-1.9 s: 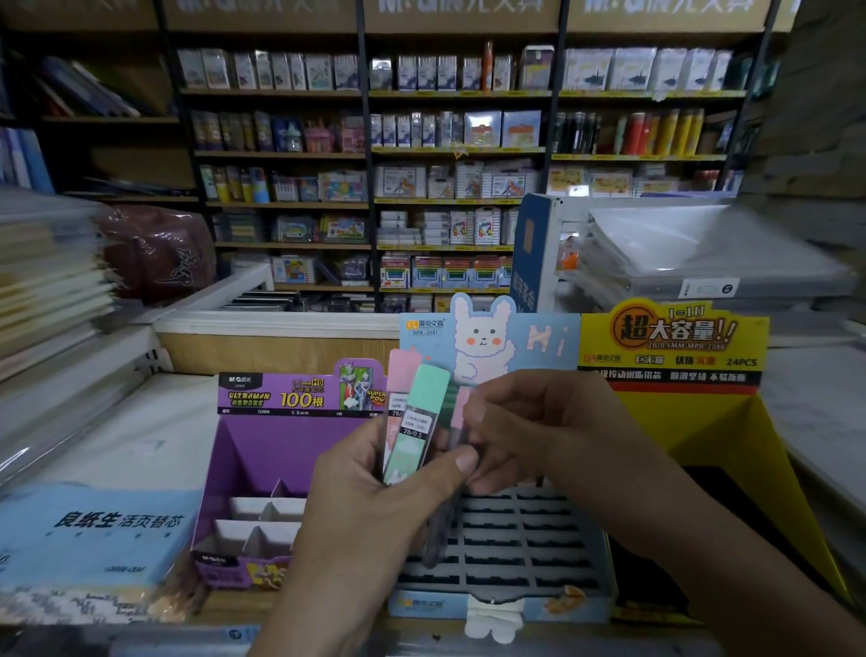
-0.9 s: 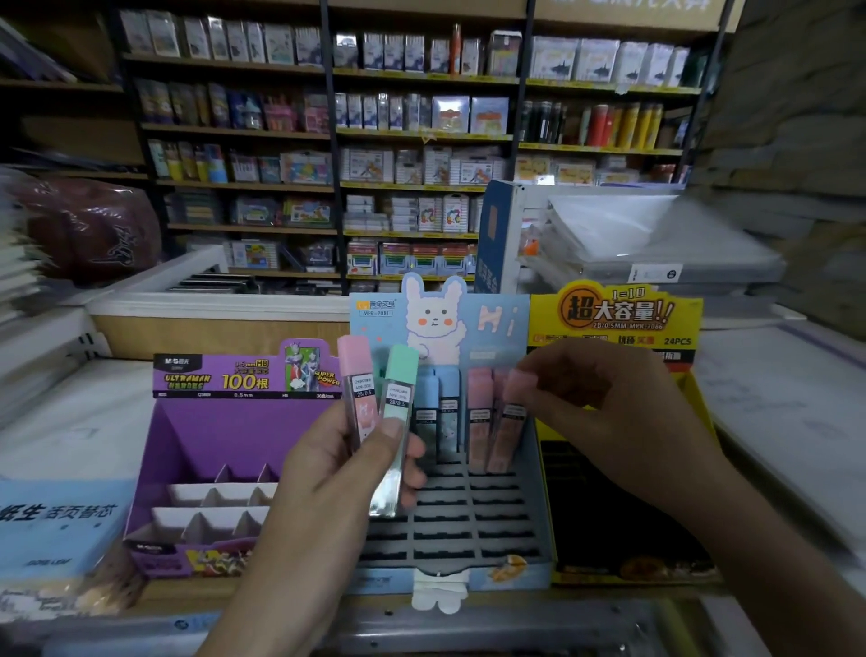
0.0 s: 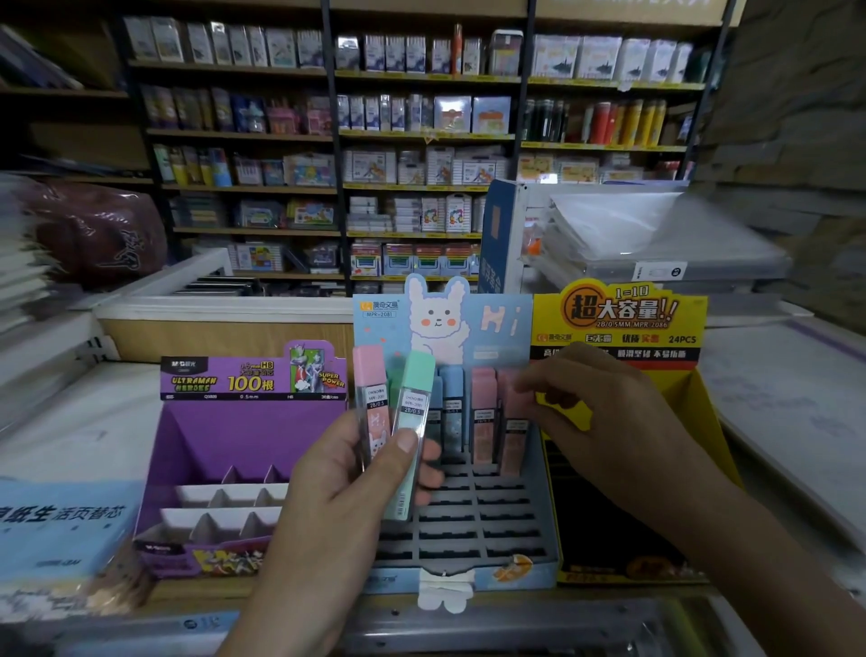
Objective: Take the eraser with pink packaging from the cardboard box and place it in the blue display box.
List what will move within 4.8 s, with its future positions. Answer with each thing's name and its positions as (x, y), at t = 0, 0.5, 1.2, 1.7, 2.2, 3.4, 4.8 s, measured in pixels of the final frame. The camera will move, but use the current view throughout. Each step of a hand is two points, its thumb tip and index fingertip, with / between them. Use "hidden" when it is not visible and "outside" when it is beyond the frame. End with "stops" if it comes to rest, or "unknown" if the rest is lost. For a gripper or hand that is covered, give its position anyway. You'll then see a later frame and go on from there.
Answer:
light green slim eraser case: (409, 431) (422, 437) (431, 416) (416, 418) (392, 420) (408, 441) (401, 399)
pink slim eraser case: (374, 406) (379, 412) (328, 418) (295, 416) (288, 420) (292, 420) (473, 418)
left hand: (403, 437)/(420, 422) (418, 442)/(428, 430) (331, 420)/(372, 420) (304, 432)/(332, 426) (294, 426)/(318, 426) (304, 425)/(322, 432) (474, 422)/(480, 408)
right hand: (523, 411)/(511, 388) (469, 378)/(467, 356) (447, 363)/(455, 340) (418, 388)/(422, 374) (395, 390)/(401, 376) (378, 412)/(373, 389) (633, 526)/(626, 540)

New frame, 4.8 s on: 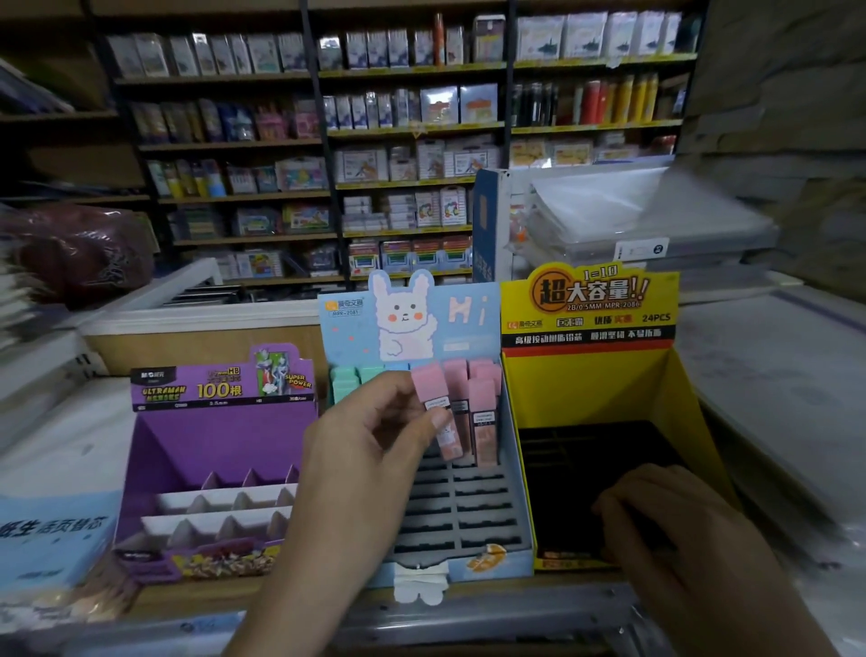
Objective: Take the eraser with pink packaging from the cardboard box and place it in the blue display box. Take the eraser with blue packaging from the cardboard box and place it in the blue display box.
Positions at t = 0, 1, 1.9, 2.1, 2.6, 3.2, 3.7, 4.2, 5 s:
pink slim eraser case: (438, 410) (463, 422) stops
left hand: (440, 415)/(443, 400) (464, 431)/(451, 420) outside outside outside outside outside outside outside
right hand: (605, 509)/(599, 524) (607, 505)/(600, 524) outside outside outside outside outside outside outside

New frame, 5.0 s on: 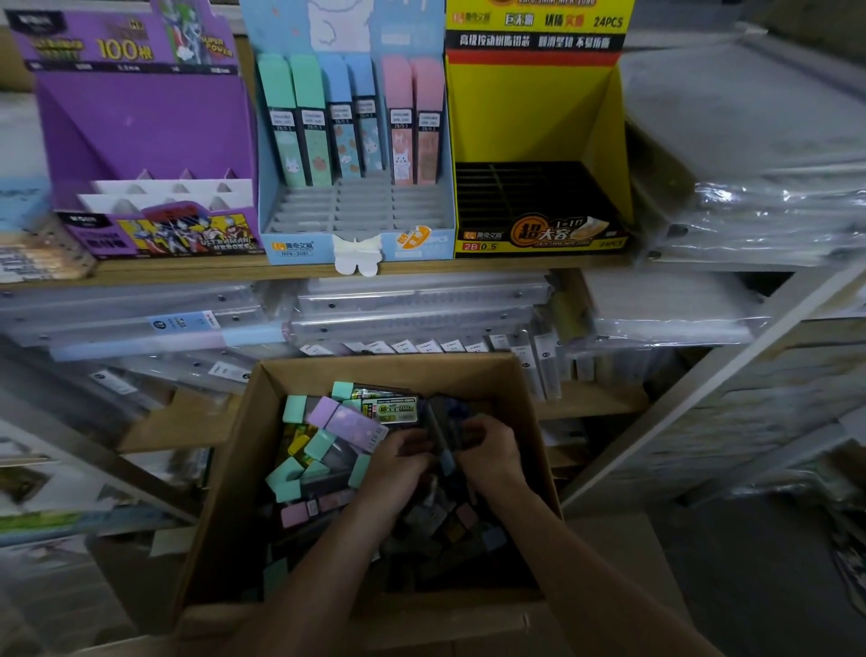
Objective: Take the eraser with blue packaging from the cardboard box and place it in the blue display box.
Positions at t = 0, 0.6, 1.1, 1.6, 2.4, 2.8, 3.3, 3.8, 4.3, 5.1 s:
pink slim eraser case: hidden hidden hidden hidden (422, 511) (421, 483) (428, 444) (347, 347) (424, 276) (465, 127)
pink slim eraser case: hidden hidden (449, 434) (433, 455) (397, 455) (370, 446) (319, 420) (266, 358) (316, 245) (348, 151)
light blue slim eraser case: (441, 439) (434, 442) (434, 448) (415, 466) (382, 497) (360, 491) (300, 392) (241, 324) (288, 241) (324, 139)
teal cartoon case with red label: hidden hidden hidden (402, 446) (371, 440) (340, 428) (280, 394) (219, 320) (266, 242) (304, 137)
left hand: (433, 461)/(437, 436) (423, 464)/(449, 447) (428, 460)/(437, 449) (413, 447)/(426, 444) (385, 447)/(400, 439) (366, 431)/(378, 430) (321, 397)/(336, 407) (268, 333)/(299, 339) (349, 274)/(350, 269) (379, 149)/(364, 187)
right hand: (443, 457)/(459, 431) (446, 437)/(449, 436) (427, 465)/(440, 447) (419, 473)/(417, 450) (391, 467)/(397, 447) (392, 447)/(376, 439) (387, 396)/(379, 396) (334, 345)/(361, 327) (433, 269)/(430, 258) (502, 86)/(484, 97)

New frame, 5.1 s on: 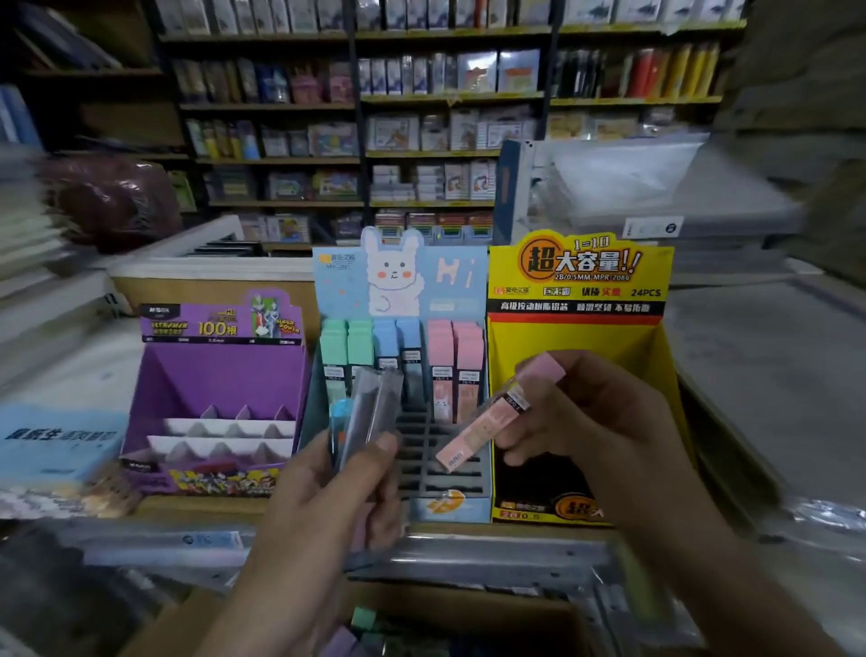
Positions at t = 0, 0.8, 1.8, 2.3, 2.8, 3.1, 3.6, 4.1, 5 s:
pink slim eraser case: (499, 413) (468, 381) (465, 387) (454, 398) (441, 413) stops
pink slim eraser case: (380, 433) (356, 401) (365, 403) (390, 380) (413, 414) (395, 431) (432, 411) (423, 378) (420, 394)
light blue slim eraser case: (359, 423) (341, 384) (353, 380) (356, 388) (342, 398) (319, 383) (341, 402) (345, 404) (346, 413)
teal cartoon case with red label: (340, 423) (323, 379) (328, 386) (329, 390) (312, 406) (290, 390) (313, 387) (319, 390) (318, 396)
left hand: (408, 444)/(394, 459) (357, 392)/(384, 396) (361, 389)/(387, 386) (366, 399)/(389, 393) (347, 412)/(363, 436) (351, 403)/(348, 411) (338, 394)/(353, 412) (338, 398)/(359, 412) (337, 402)/(356, 418)
right hand: (537, 382)/(519, 386) (480, 358)/(479, 339) (470, 367)/(463, 343) (437, 330)/(432, 364) (469, 381)/(481, 375) (429, 448)/(456, 417) (428, 383)/(456, 396) (439, 353)/(443, 337) (429, 366)/(437, 351)

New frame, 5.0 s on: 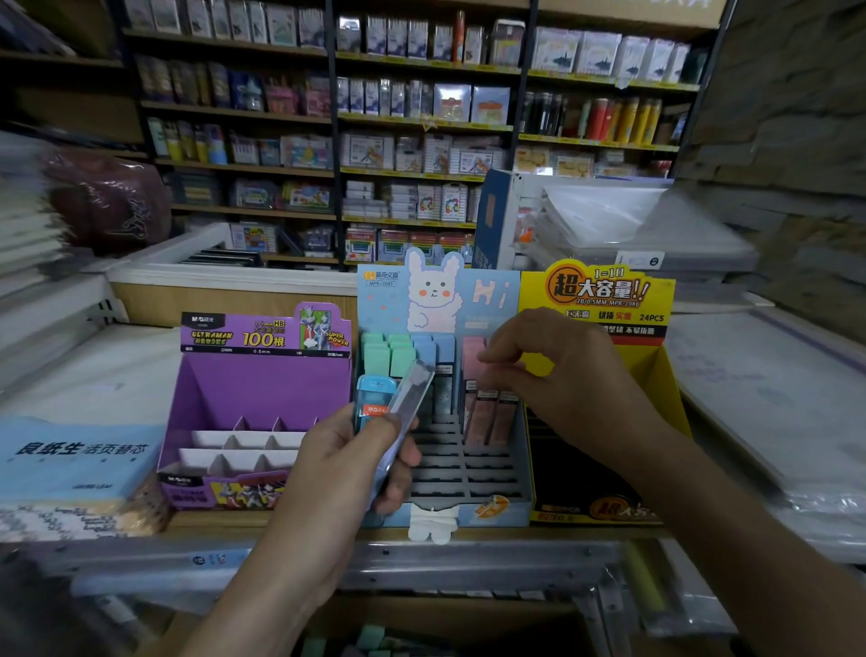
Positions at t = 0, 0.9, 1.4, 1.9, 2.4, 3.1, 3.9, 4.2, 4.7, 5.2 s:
light blue slim eraser case: (401, 423) (416, 414) (427, 421) (444, 430) (463, 399) (451, 371) (447, 382) stops
teal cartoon case with red label: (374, 406) (383, 422) (358, 422) (345, 405) (353, 427) (324, 428) (297, 435) (293, 430) (296, 384) (319, 377)
left hand: (392, 412)/(410, 428) (418, 431)/(429, 434) (422, 438)/(411, 428) (417, 419)/(405, 412) (355, 390)/(372, 399) (325, 400)/(350, 405) (295, 397)/(319, 389) (294, 398)/(318, 380) (285, 371)/(286, 352) (303, 369)/(304, 354)
right hand: (480, 379)/(490, 365) (471, 354)/(464, 363) (476, 382)/(484, 386) (436, 429)/(435, 420) (453, 380)/(464, 356) (457, 345)/(457, 331) (447, 359)/(448, 347) (454, 364)/(460, 355) (499, 359)/(495, 354) (493, 376)/(489, 351)

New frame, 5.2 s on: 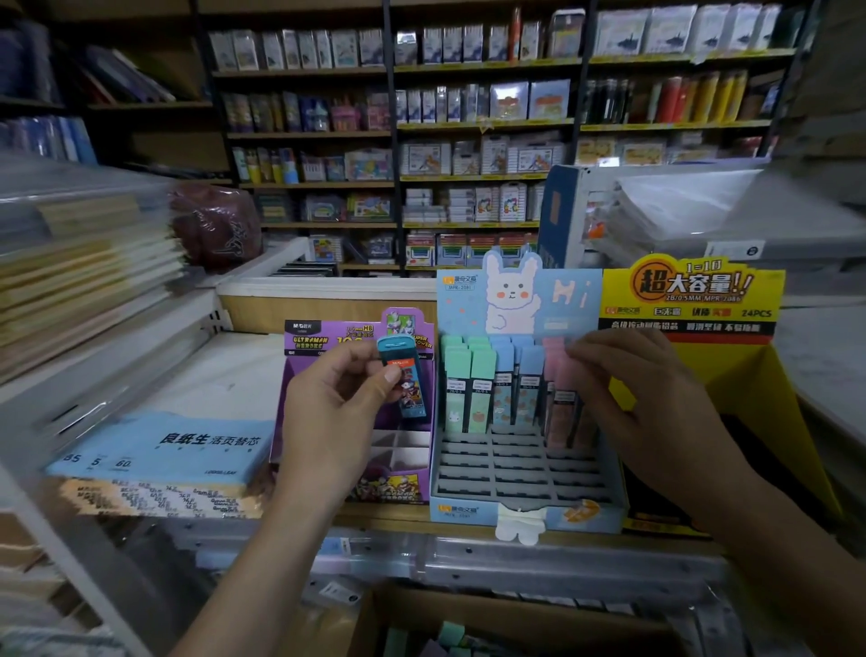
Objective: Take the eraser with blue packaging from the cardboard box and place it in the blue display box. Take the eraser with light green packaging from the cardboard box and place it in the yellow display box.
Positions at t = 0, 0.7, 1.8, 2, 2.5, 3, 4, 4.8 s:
teal cartoon case with red label: (403, 378) (415, 397) stops
left hand: (390, 370)/(392, 357) (410, 390)/(395, 395) (449, 571)/(458, 573) outside outside outside outside outside
right hand: (577, 377)/(572, 352) (570, 379)/(569, 356) (562, 615)/(547, 601) outside outside outside outside outside

